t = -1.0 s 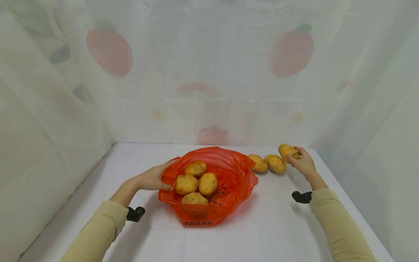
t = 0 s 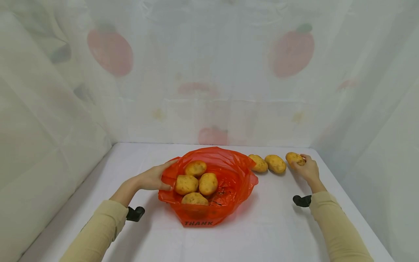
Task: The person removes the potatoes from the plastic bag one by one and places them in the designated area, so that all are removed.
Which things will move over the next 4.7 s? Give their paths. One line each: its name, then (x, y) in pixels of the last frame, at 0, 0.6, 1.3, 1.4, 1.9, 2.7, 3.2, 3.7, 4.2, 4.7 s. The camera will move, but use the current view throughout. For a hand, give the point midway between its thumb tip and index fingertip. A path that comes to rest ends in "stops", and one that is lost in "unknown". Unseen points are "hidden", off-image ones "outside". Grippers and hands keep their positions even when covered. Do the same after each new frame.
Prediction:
right hand: (294, 159) (295, 159) (291, 161) (291, 162) (291, 161) (287, 155) (280, 150) (269, 148) (256, 148) (241, 154)

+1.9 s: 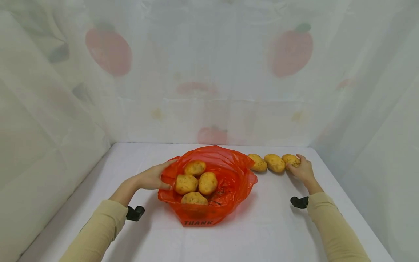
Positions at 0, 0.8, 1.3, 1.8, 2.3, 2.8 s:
right hand: (290, 160) (287, 155) (279, 149) (269, 147) (255, 148) (241, 154)

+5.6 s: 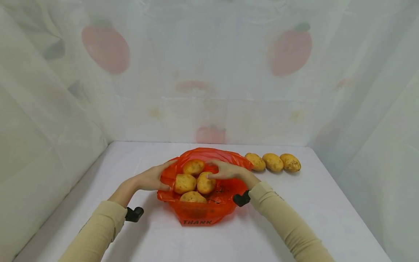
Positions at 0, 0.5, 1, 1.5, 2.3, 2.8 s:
round yellow potato: (206, 183) (206, 183) (205, 183) (206, 182) (208, 178) (208, 172)
right hand: (201, 170) (201, 175) (199, 179) (197, 181) (201, 176) (200, 170)

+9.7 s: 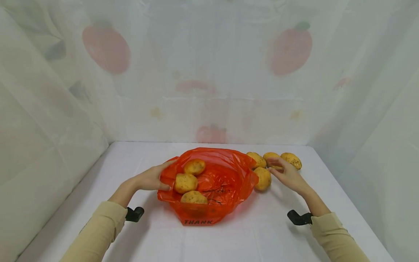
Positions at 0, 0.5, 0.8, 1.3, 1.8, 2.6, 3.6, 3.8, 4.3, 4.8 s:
right hand: (264, 166) (262, 161) (257, 160) (245, 162) (230, 167) (209, 178) (194, 179) (191, 182) (189, 190) (187, 194)

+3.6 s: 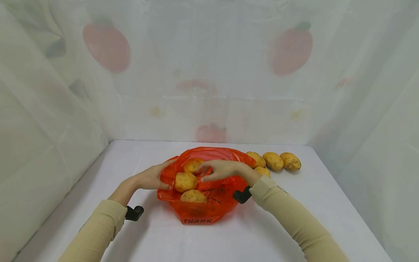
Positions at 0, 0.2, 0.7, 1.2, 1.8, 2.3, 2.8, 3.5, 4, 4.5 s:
large yellow potato: (194, 200) (194, 200) (194, 200) (194, 200) (194, 199) (194, 197) (199, 189) (201, 180) (207, 176) (215, 171)
right hand: (194, 178) (192, 181) (190, 189) (187, 193) (185, 198) (186, 198) (190, 189) (192, 178) (198, 174) (208, 168)

